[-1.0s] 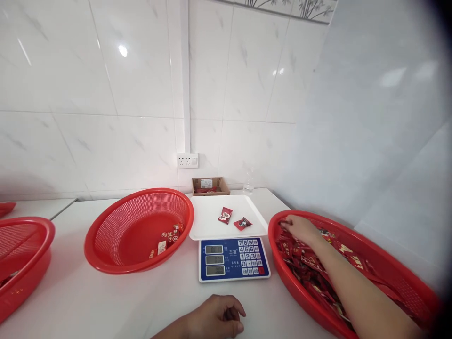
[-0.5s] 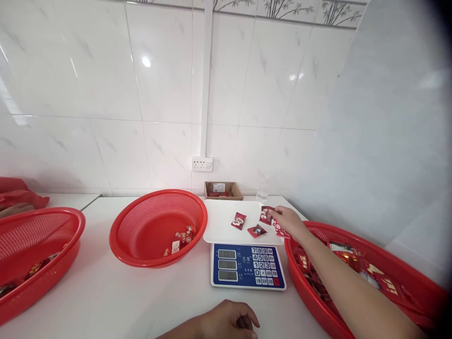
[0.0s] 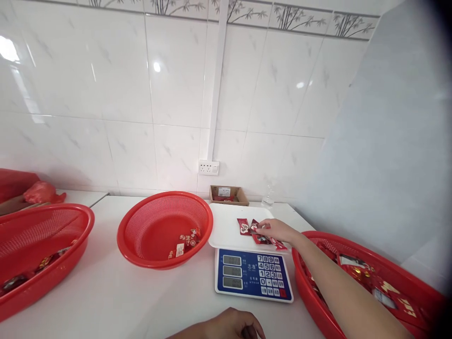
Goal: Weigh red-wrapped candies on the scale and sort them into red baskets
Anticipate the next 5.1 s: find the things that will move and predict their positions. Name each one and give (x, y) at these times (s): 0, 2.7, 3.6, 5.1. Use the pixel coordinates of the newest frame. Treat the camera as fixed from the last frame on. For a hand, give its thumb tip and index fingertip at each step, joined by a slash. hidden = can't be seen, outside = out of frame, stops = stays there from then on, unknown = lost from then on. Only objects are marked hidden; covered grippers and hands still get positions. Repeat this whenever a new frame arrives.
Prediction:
maroon candy packet with white print: (255, 226) (277, 217) hidden hidden
pinkish-red candy packet: (279, 245) (258, 233) stops
right hand: (256, 230)/(258, 229) (288, 217)/(285, 216) (303, 269)/(303, 267) (285, 215)/(280, 213)

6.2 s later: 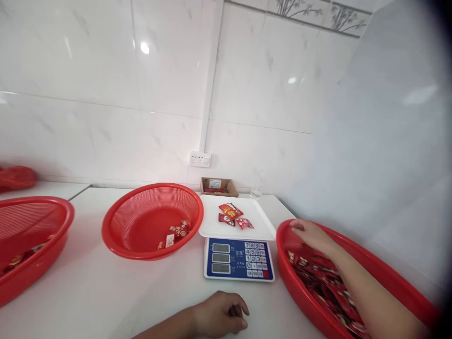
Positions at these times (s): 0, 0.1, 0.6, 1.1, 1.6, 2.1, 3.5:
red candy packet with white edge: hidden hidden hidden (321, 258) (285, 230) (226, 230) (226, 230)
small dark red candy: hidden hidden hidden hidden hidden (244, 205) (245, 217)
left hand: (252, 330)/(251, 319) (252, 330)/(251, 320) (250, 326)/(250, 318) (249, 326)/(251, 319) (250, 332)/(251, 320) (249, 333)/(250, 320) (255, 310)/(258, 304)
right hand: (292, 229)/(285, 226) (301, 243)/(294, 242) (294, 252)/(294, 252) (308, 242)/(304, 236) (279, 216)/(276, 212) (238, 204)/(237, 200) (250, 300)/(246, 301)

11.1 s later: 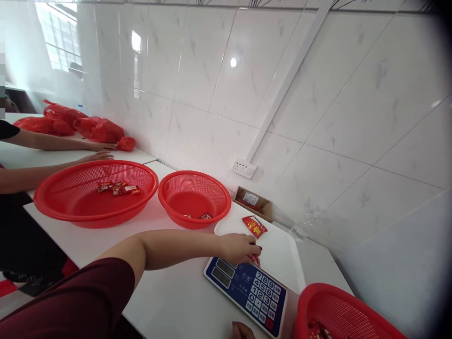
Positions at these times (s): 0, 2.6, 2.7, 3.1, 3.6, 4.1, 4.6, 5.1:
left hand: (253, 265)/(258, 256) (215, 252)/(223, 242) (218, 281)/(228, 275) (216, 330)/(222, 328) (213, 319)/(219, 319) (212, 318)/(219, 319) (213, 316)/(220, 318) (215, 316)/(220, 315)

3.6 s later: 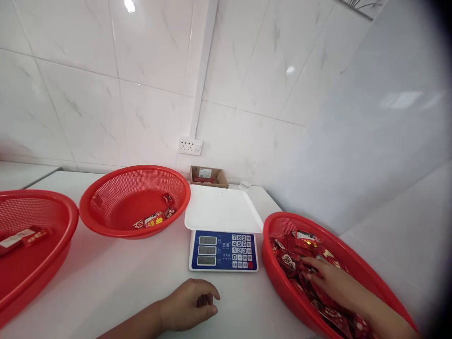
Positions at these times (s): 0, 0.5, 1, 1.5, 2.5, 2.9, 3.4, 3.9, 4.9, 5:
left hand: (215, 312)/(220, 304) (214, 311)/(219, 304) (214, 308)/(219, 302) (215, 306)/(218, 299) (215, 304)/(219, 298) (215, 303)/(218, 298) (216, 302)/(219, 297) (215, 302)/(219, 298) (216, 308)/(220, 297) (216, 309)/(220, 298)
right hand: (309, 270)/(297, 258) (290, 261)/(280, 257) (291, 246)/(286, 245) (274, 253)/(272, 249) (278, 271)/(267, 262) (274, 253)/(275, 254) (277, 271)/(265, 259) (287, 230)/(284, 237) (231, 204)/(229, 199) (234, 204)/(232, 196)

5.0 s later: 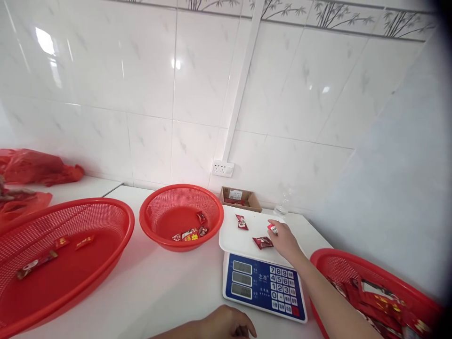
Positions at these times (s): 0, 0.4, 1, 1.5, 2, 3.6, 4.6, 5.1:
orange-red wrapped candy: hidden hidden hidden hidden hidden (315, 252) (244, 220) (244, 220)
orange-red wrapped candy: hidden hidden hidden hidden hidden (334, 254) (268, 251) (268, 251)
right hand: (271, 229)/(268, 221) (252, 235)/(257, 225) (238, 235)/(237, 225) (328, 279)/(321, 264) unknown

